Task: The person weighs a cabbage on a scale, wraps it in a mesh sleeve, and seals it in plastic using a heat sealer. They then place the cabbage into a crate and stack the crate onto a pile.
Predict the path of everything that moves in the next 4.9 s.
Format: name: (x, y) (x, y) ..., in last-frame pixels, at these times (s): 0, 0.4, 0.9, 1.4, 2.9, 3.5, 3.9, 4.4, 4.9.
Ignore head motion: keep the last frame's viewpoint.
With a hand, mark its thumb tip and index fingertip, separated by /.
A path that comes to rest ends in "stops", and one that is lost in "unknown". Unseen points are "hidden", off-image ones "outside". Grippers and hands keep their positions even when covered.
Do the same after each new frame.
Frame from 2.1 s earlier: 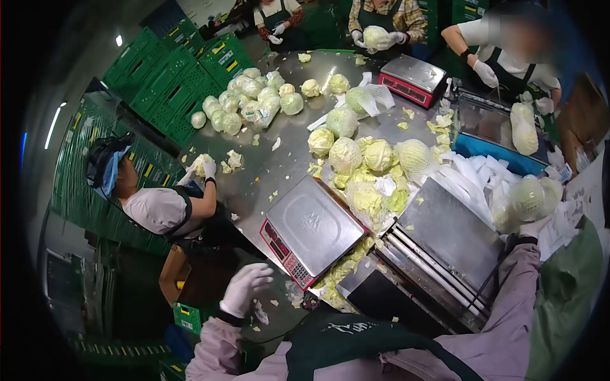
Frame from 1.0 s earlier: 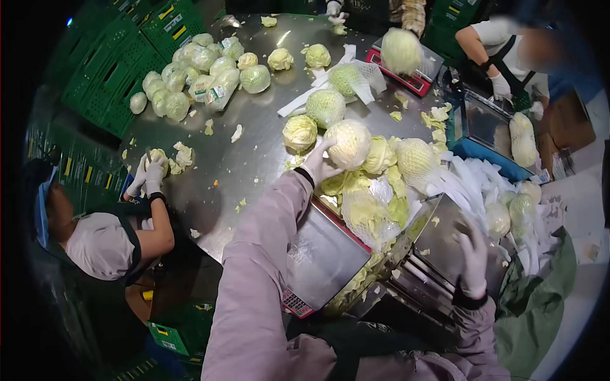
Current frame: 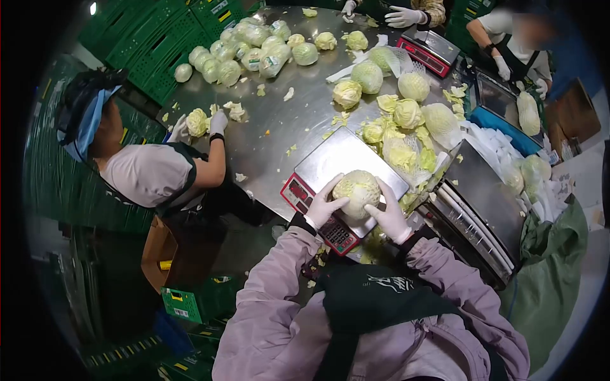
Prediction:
pale green cabbage: (356, 193) (359, 197) (359, 197) (342, 207) (323, 213) (334, 207) (342, 212) (347, 221) (366, 229)
white foam mesh sleeve: (356, 192) (359, 196) (359, 196) (349, 207) (385, 252) (382, 242) (365, 256) (375, 264) (335, 286)
left hand: (347, 201)/(343, 176) (329, 218)/(320, 197) (342, 230)/(336, 218) (321, 202)/(330, 196) (298, 204)/(328, 197) (298, 195)/(334, 185) (310, 198)/(343, 187) (321, 221)/(335, 193) (350, 233)/(347, 192)
right hand: (367, 208)/(377, 180) (380, 215)/(389, 190) (395, 198)/(397, 184) (370, 199)/(366, 200) (388, 272)/(391, 267) (377, 257)/(380, 244) (361, 261)/(366, 259) (380, 251)/(379, 236) (348, 306)/(341, 293)

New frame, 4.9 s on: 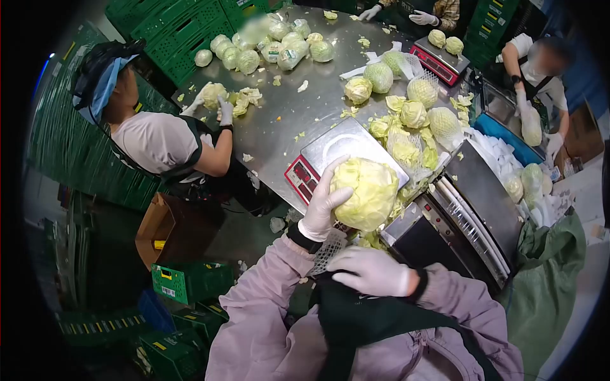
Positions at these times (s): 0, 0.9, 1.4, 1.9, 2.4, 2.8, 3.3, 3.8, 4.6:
pale green cabbage: (364, 193) (400, 275) (397, 275) (383, 265) (397, 269) (399, 264) (382, 242) (362, 228) (378, 257)
torn outer cabbage leaves: hidden hidden (425, 291) (423, 300) (421, 289) (419, 279) (416, 268) (399, 251) (419, 250)
left hand: (349, 192)/(349, 159) (396, 249)/(405, 245) (406, 250)/(413, 253) (381, 237)/(397, 246) (393, 256)/(391, 239) (403, 256)/(400, 237) (375, 219)/(387, 221) (338, 200)/(370, 199) (370, 259)/(369, 230)
right hand: (340, 276)/(334, 263) (430, 273)/(430, 269) (435, 292)/(434, 288) (431, 310)/(431, 305) (419, 284)/(423, 273) (413, 281)/(414, 273) (427, 283)/(431, 279) (416, 259)/(413, 249) (403, 263)/(402, 235)

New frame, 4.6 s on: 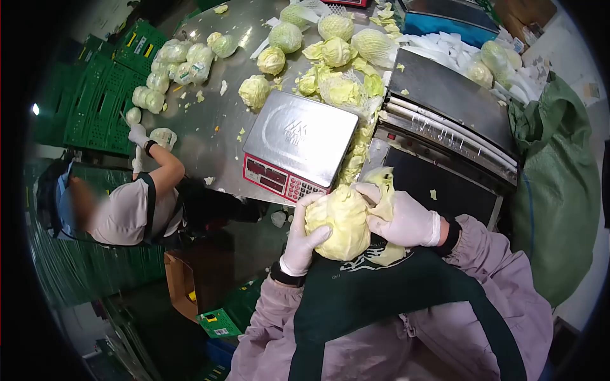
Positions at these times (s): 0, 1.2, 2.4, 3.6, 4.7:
pale green cabbage: (338, 224) (332, 233) (356, 230) (342, 232) (323, 215)
torn outer cabbage leaves: (382, 195) (387, 189) (424, 181) (384, 197) (387, 191)
left hand: (331, 229)/(321, 197) (299, 242)/(322, 196) (335, 228)/(359, 198) (333, 205)/(343, 202) (297, 192)/(328, 189)
right hand: (371, 218)/(355, 187) (361, 221)/(349, 198) (402, 224)/(386, 219) (369, 219)/(367, 215) (380, 192)/(363, 184)

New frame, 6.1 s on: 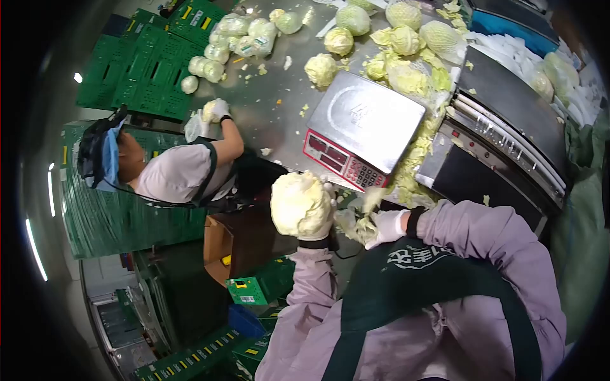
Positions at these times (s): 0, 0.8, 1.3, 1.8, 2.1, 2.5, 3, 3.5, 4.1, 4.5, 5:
pale green cabbage: (300, 204) (309, 178) (380, 134) (376, 136) (350, 157) (302, 184) (261, 206) (270, 158) (358, 116) stops
left hand: (287, 193)/(306, 176) (309, 170)/(315, 151) (399, 142)/(387, 115) (400, 134)/(388, 110) (376, 145)/(368, 124) (341, 176)/(342, 157) (278, 193)/(271, 180) (258, 156)/(272, 134) (356, 122)/(349, 120) (339, 132)/(335, 128) (249, 181)/(249, 176)
right hand: (367, 247)/(377, 225) (373, 364)/(365, 341) (488, 380)/(535, 339) unknown

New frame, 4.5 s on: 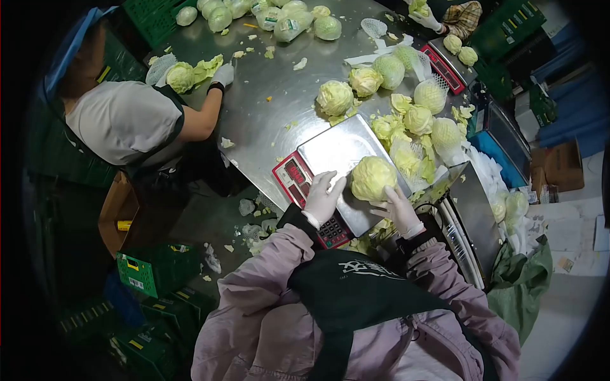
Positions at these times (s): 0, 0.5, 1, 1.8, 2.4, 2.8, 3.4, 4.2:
pale green cabbage: (374, 178) (373, 178) (373, 178) (385, 180) (513, 236) (496, 248) (500, 251) (500, 251)
left hand: (341, 183)/(334, 173) (218, 187)/(216, 177) (188, 147)/(173, 111) (397, 198)/(374, 156) (509, 252)/(521, 220) (489, 261)/(504, 230) (458, 243)/(470, 250) (533, 227)/(540, 226)
right hand: (387, 188)/(385, 180) (444, 195)/(444, 184) unknown

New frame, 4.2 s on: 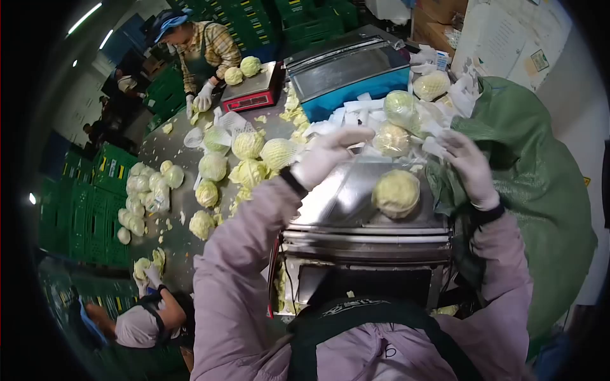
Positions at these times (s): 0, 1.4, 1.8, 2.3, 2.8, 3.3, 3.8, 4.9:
pale green cabbage: (396, 193) (345, 308) (350, 309) (339, 344) (299, 365) (264, 347) (223, 286) (220, 282)
clear plastic wrap sheet: (400, 148) (345, 310) (350, 310) (343, 341) (306, 360) (271, 344) (228, 282) (225, 278)
left hand: (352, 160)/(368, 140) (297, 310)/(315, 316) (305, 307)/(306, 314) (339, 325)/(342, 321) (279, 365)/(289, 336) (278, 362)/(261, 320) (241, 294)/(215, 276) (222, 274)/(201, 265)
right hand: (454, 166)/(445, 144) (396, 308)/(382, 313) (401, 314)/(397, 320) (344, 326)/(328, 330) (329, 320)/(308, 326) (258, 338)/(272, 322) (272, 327)/(274, 321) (290, 335)/(292, 328)

